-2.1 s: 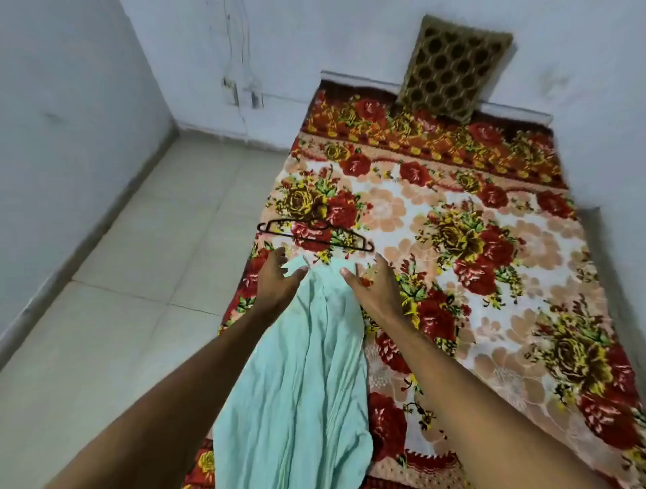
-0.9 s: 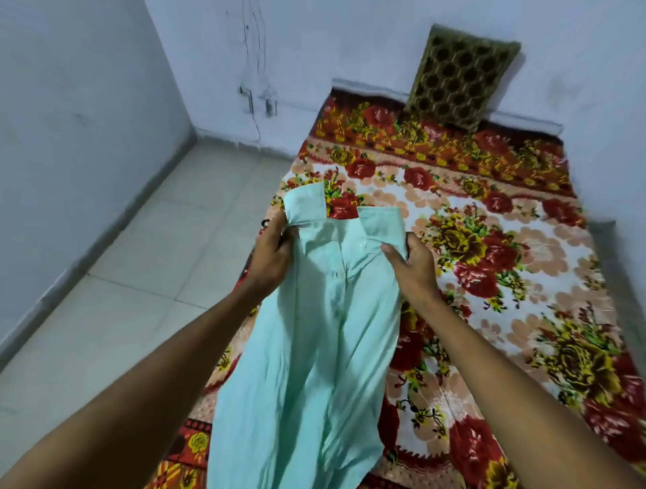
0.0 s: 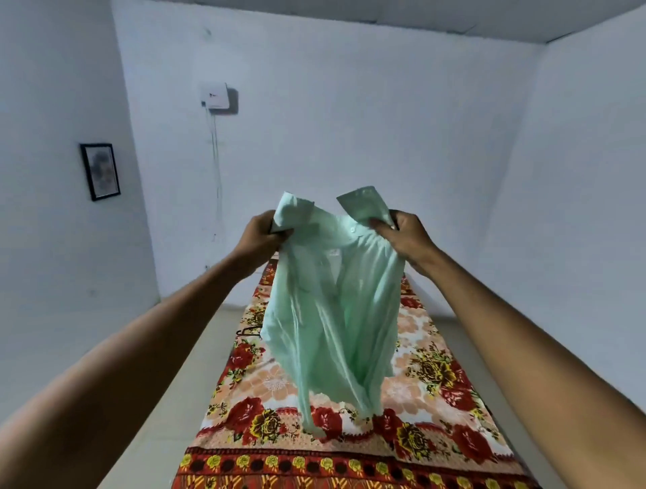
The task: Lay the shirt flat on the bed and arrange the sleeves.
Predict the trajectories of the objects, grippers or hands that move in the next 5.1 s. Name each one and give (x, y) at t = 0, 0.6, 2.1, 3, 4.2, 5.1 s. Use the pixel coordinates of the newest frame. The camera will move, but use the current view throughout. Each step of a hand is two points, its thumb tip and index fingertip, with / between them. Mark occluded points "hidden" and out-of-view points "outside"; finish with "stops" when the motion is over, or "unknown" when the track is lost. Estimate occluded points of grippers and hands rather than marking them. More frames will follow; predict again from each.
mint green shirt: (331, 308) (460, 488) hidden (365, 420) (331, 380) (328, 383)
left hand: (288, 235)/(289, 229) (329, 238)/(324, 244) (316, 323)/(312, 329) (309, 324)/(311, 323) (309, 340)/(306, 342) (311, 342)/(306, 344)
right hand: (369, 224)/(372, 227) (431, 222)/(445, 245) (467, 306)/(461, 311) (369, 315)/(379, 322) (338, 340)/(342, 336) (318, 355)/(316, 351)

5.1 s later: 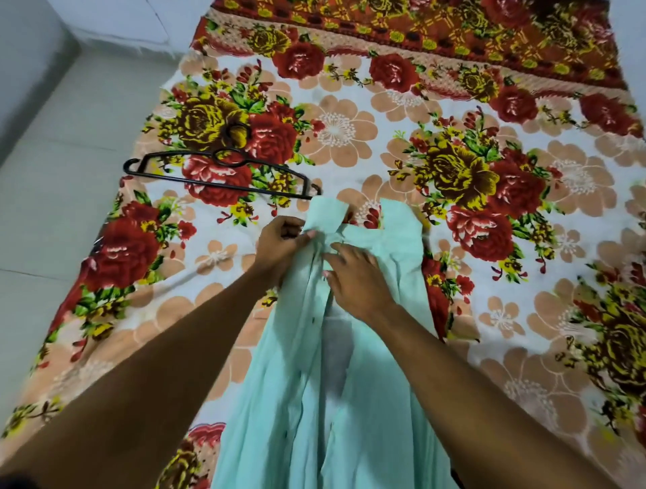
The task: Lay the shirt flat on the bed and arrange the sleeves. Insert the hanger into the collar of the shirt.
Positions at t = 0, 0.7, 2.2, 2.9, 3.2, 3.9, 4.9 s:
mint green shirt: (341, 373) (302, 432) outside outside outside outside outside
left hand: (315, 235)/(303, 231) (222, 307)/(218, 321) outside outside outside outside (277, 450)/(276, 392)
right hand: (328, 272)/(326, 255) (324, 278)/(328, 250) outside outside outside outside (320, 423)/(318, 391)

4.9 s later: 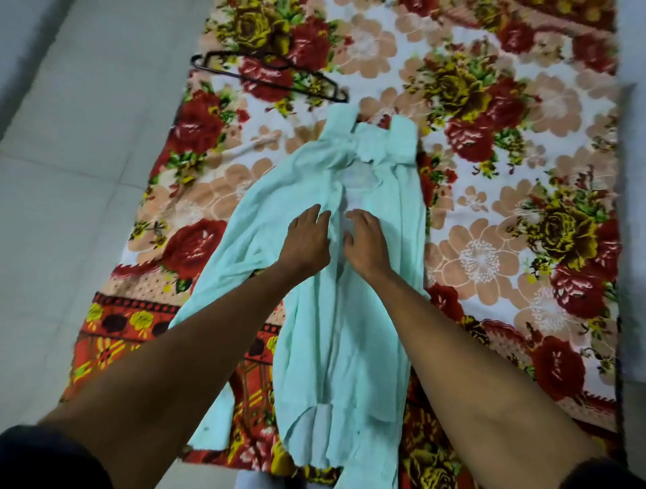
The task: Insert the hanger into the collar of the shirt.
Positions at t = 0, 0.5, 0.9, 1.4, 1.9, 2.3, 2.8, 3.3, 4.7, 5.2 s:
mint green shirt: (338, 297) (352, 278) (353, 280) (351, 268) (361, 263) (360, 266) (371, 280) (379, 286) (355, 286) (351, 290)
left hand: (323, 242)/(323, 212) (409, 228)/(412, 197) (404, 229)/(410, 197) (396, 265)/(405, 241) (431, 303)/(433, 276) (455, 346)/(447, 318) (480, 378)/(472, 382) (492, 410)/(480, 399) (366, 326)/(353, 307) (370, 269)/(362, 269)
right hand: (350, 234)/(348, 217) (418, 207)/(433, 210) (416, 242)/(423, 243) (443, 267)/(449, 282) (483, 273)/(477, 278) (479, 323)/(471, 320) (478, 381)/(472, 374) (499, 409)/(488, 405) (390, 345)/(393, 362) (406, 300)/(410, 289)

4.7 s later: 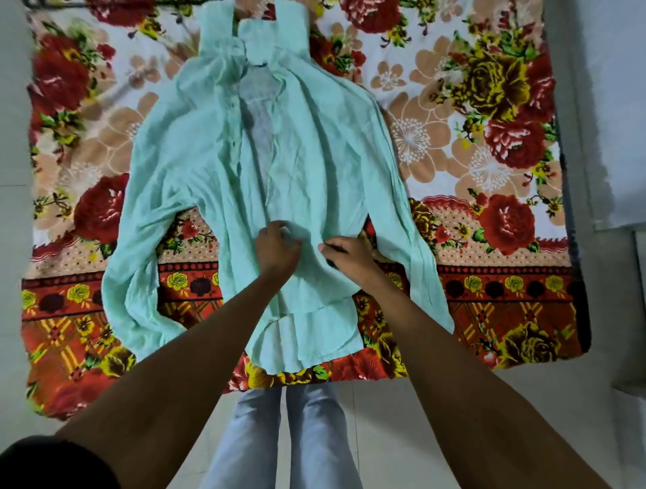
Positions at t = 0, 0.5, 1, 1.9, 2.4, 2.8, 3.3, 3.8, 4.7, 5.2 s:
mint green shirt: (273, 202) (279, 211) (282, 211) (284, 198) (284, 203) (290, 205) (294, 199) (292, 189) (286, 187) (286, 188)
left hand: (298, 239)/(283, 225) (283, 180)/(278, 183) (278, 231)/(277, 242) (317, 304)/(298, 297) (295, 297)/(280, 313) (236, 226)/(220, 220) (211, 214)/(219, 225) (195, 227)/(194, 236) (254, 298)/(259, 304) (252, 294)/(271, 294)
right hand: (321, 246)/(328, 262) (323, 198)/(327, 186) (299, 203)/(295, 172) (296, 241)/(301, 205) (306, 251)/(308, 234) (242, 218)/(250, 206) (232, 204)/(233, 216) (254, 196)/(251, 208) (243, 287)/(248, 277) (247, 297)/(250, 283)

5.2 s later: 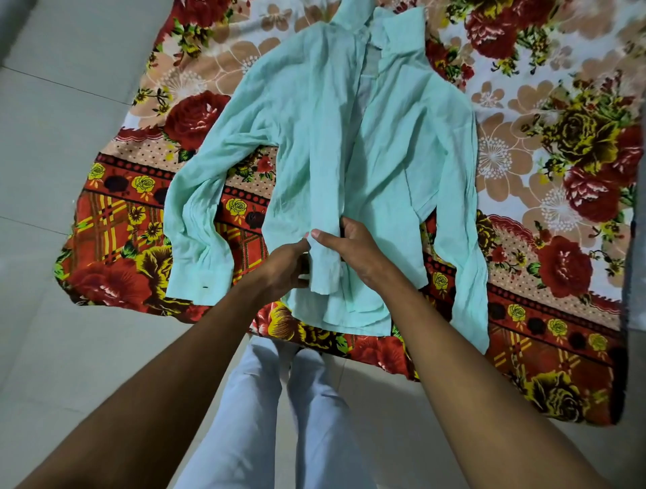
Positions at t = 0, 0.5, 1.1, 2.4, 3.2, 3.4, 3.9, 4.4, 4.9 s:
mint green shirt: (345, 176) (349, 177) (348, 181) (346, 198) (346, 198) (346, 198) (346, 198) (346, 198) (343, 189)
black plastic hanger: hidden hidden hidden hidden outside outside outside outside (412, 16)
left hand: (315, 234)/(327, 245) (291, 233)/(303, 228) (228, 266)/(210, 268) (319, 170)/(312, 168) (346, 19)/outside (346, 18)/outside (347, 17)/outside (373, 56)/(352, 47) (319, 19)/(322, 28)
right hand: (313, 233)/(315, 225) (316, 225)/(316, 212) (330, 254)/(337, 277) (333, 162)/(340, 163) outside outside outside (386, 30)/outside (418, 81)/(450, 48)

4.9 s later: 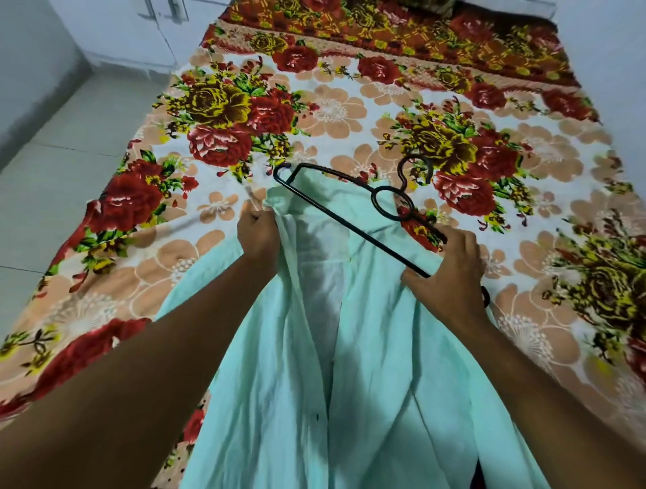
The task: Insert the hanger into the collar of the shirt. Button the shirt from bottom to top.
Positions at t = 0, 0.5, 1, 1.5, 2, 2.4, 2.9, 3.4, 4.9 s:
mint green shirt: (328, 368) (326, 365) (327, 368) (328, 364) (328, 359) (326, 352) (334, 352) (349, 362) (321, 409)
black plastic hanger: (384, 220) (405, 244) (364, 236) (354, 229) (354, 221) (356, 203) (352, 200) (356, 229) hidden
left hand: (267, 212)/(273, 217) (269, 199)/(269, 208) (340, 215)/(334, 221) (328, 207)/(322, 213) (346, 247)/(358, 196) (356, 228)/(357, 180) (351, 228)/(354, 175) (352, 266)/(356, 215) outside
right hand: (404, 272)/(436, 232) (427, 287)/(454, 248) (385, 263)/(403, 220) (385, 252)/(394, 207) (362, 244)/(371, 204) (347, 243)/(371, 235) (410, 221)/(401, 231) (385, 193)/(391, 217) outside

